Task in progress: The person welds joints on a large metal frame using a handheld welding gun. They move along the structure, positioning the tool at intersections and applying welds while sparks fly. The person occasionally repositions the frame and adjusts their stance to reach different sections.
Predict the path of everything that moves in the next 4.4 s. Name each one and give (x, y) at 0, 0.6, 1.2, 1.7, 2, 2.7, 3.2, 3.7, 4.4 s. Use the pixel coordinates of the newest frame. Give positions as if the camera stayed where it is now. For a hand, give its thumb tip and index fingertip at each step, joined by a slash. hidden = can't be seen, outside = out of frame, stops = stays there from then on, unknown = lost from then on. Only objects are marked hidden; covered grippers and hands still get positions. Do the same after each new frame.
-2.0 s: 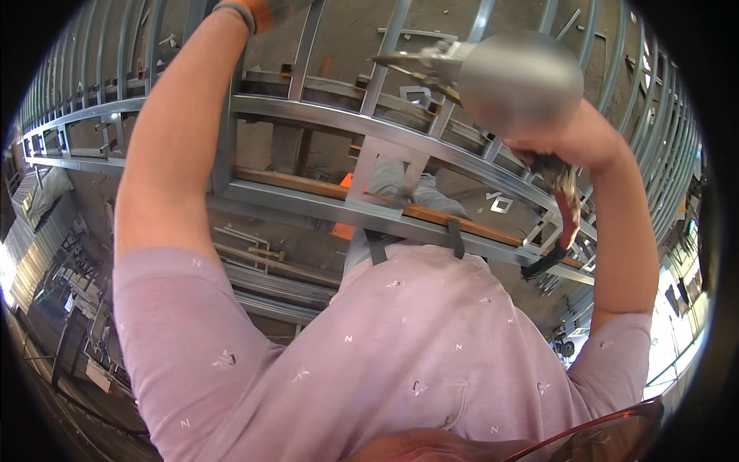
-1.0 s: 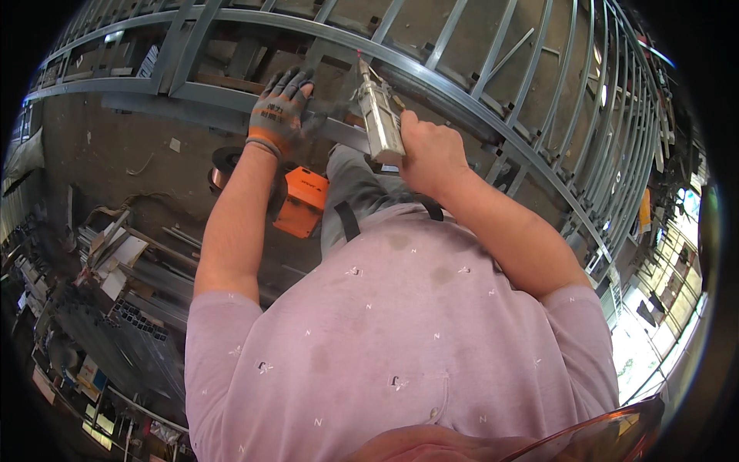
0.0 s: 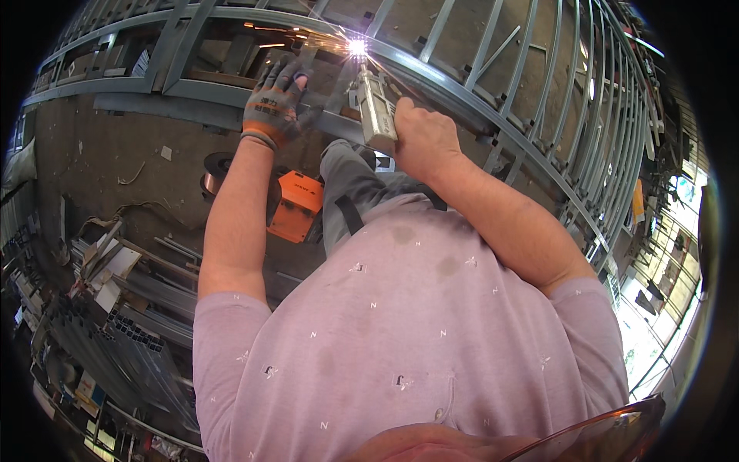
silver handheld welding gun: (375, 109) (378, 108) (382, 111) (346, 112) (334, 101) (334, 99) (336, 101) (340, 101) (345, 102)
left hand: (312, 106)/(308, 74) (310, 106)/(304, 74) (311, 108)/(301, 79) (312, 130)/(314, 96) (311, 133)/(317, 95) (312, 129)/(318, 97) (310, 124)/(321, 95) (317, 135)/(320, 95) (318, 138)/(316, 97)
right hand: (385, 136)/(406, 121) (404, 137)/(410, 124) (401, 141)/(411, 123) (374, 141)/(379, 122) (359, 129)/(365, 111) (359, 125)/(365, 107) (359, 127)/(367, 108) (362, 128)/(369, 108) (369, 130)/(375, 110)

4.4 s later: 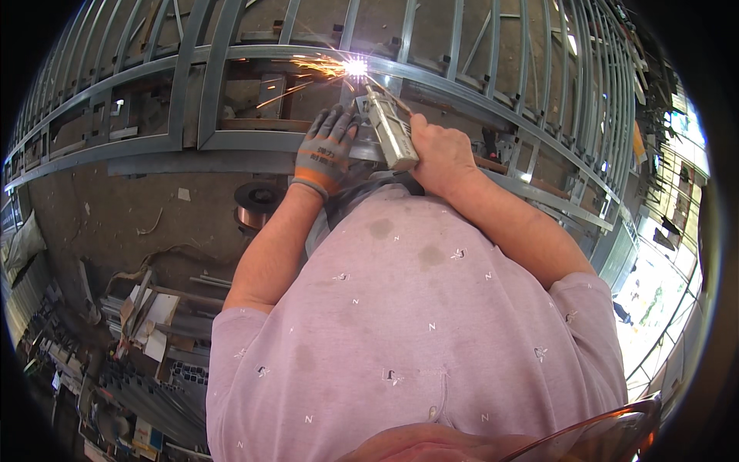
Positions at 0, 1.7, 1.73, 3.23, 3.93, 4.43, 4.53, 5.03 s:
silver handheld welding gun: (390, 131) (402, 122) (402, 122) (413, 123) (446, 135) stops
left hand: (361, 161)/(352, 123) (271, 123)/(271, 104) stops
right hand: (418, 154)/(420, 135) (430, 148)/(408, 139) (430, 149)/(408, 139) (439, 150)/(420, 141) (472, 162)/(450, 146) stops

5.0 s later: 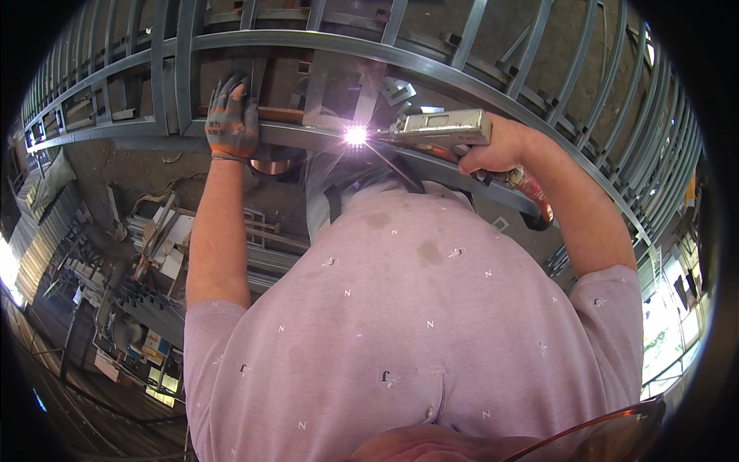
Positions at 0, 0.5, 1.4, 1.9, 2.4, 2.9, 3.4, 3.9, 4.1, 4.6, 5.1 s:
silver handheld welding gun: (443, 127) (446, 129) (474, 128) (492, 176) (454, 162) (449, 108) (469, 137) (375, 185) (262, 181) (232, 126) (224, 138)
left hand: (250, 100)/(247, 80) (249, 97)/(246, 79) (251, 101)/(246, 82) (270, 112)/(266, 87) (161, 127)/(145, 120) (159, 128)/(146, 119) (153, 140)/(143, 127) (154, 149)/(145, 129) (148, 148)/(145, 125) (171, 44)/(176, 18) outside
right hand: (463, 169)/(449, 146) (467, 171)/(451, 147) (488, 173)/(470, 142) (449, 192)/(461, 172) (409, 181)/(423, 161) (407, 134)/(415, 117) (426, 147)/(431, 135) (328, 180)/(340, 166) (229, 186)/(243, 165) (203, 137)/(217, 130) (197, 147)/(208, 140)

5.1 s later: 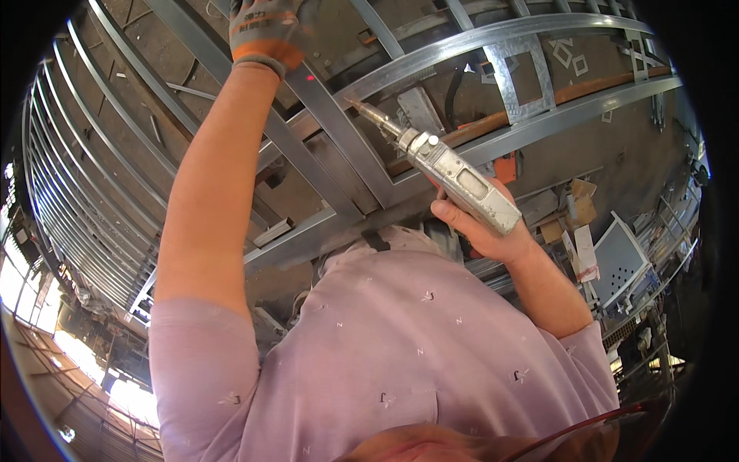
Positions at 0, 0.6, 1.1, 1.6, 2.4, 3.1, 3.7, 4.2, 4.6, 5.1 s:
silver handheld welding gun: (460, 181) (449, 190) (435, 169) (436, 173) (439, 171) (440, 177) (442, 183) (461, 197) (536, 232) (517, 273)
left hand: outside outside outside outside outside outside outside outside (363, 201)/(382, 166) (376, 202)/(383, 169)
right hand: (436, 208)/(437, 195) (428, 213)/(429, 190) (414, 195)/(414, 180) (412, 199)/(411, 177) (412, 200)/(416, 188) (416, 208)/(420, 193) (419, 213)/(420, 196) (438, 222)/(438, 200) (498, 236)/(506, 217) (485, 271)/(494, 259)

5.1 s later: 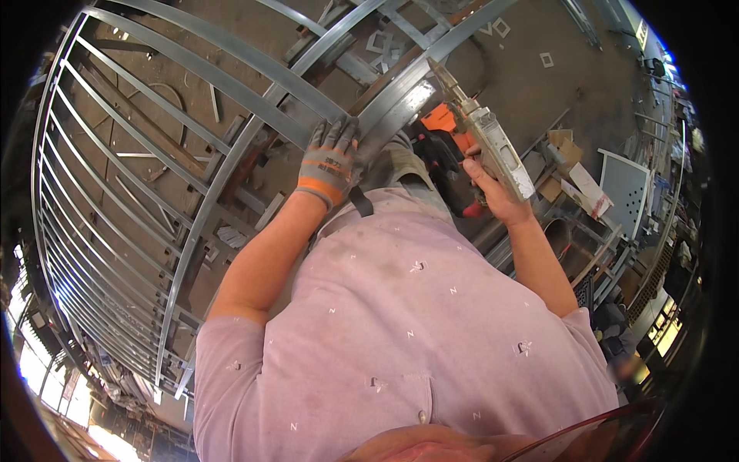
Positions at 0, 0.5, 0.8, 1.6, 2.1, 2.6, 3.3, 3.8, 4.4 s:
silver handheld welding gun: (495, 150) (519, 136) (503, 94) (312, 213) (261, 303) (283, 303) (285, 294) (307, 159) (568, 92)
left hand: (355, 166)/(352, 137) (358, 158)/(354, 136) (356, 158)/(350, 142) (414, 177)/(414, 168) (373, 218)/(362, 208) (385, 216)/(375, 205) (388, 214)/(377, 202) (409, 174)/(400, 147) (333, 62)/(312, 18)
right hand: (465, 162)/(469, 152) (488, 148)/(490, 137) (477, 115)/(475, 106) (423, 139)/(413, 84) (481, 16)/(465, 26) (481, 12)/(468, 24) (414, 60)/(417, 51) (389, 190)/(369, 144) (520, 100)/(517, 95)

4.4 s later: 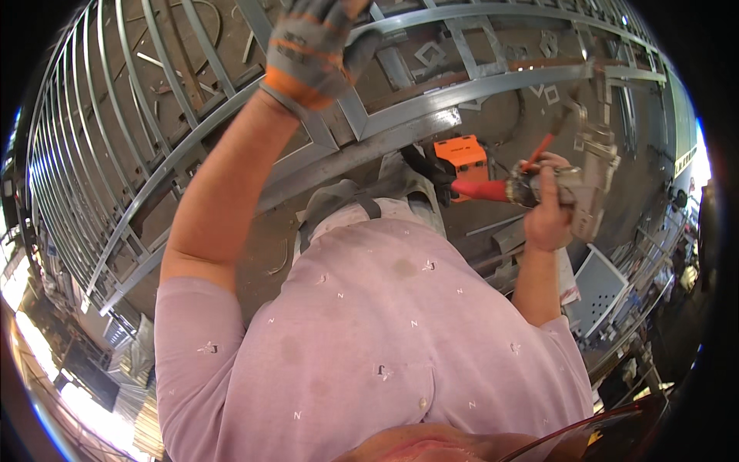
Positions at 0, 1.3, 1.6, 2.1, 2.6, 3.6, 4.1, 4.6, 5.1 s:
silver handheld welding gun: (591, 179) (616, 294) (596, 323) (583, 313) (526, 239) (364, 222) (332, 224) (335, 226) (359, 230)
left hand: (369, 49)/outside (357, 164)/(356, 126) (355, 153)/(355, 116) (359, 155)/(358, 119) (357, 163)/(355, 131) (331, 260)/(327, 245) (317, 286)/(317, 281) (323, 290)/(323, 283) (321, 303)/(323, 290)
right hand: (540, 166)/(538, 159) (602, 278)/(601, 249) (583, 305)/(588, 275) (567, 291)/(566, 264) (495, 229)/(494, 210) (336, 250)/(343, 215) (327, 243)/(322, 225) (325, 256)/(323, 222) (343, 249)/(341, 225)

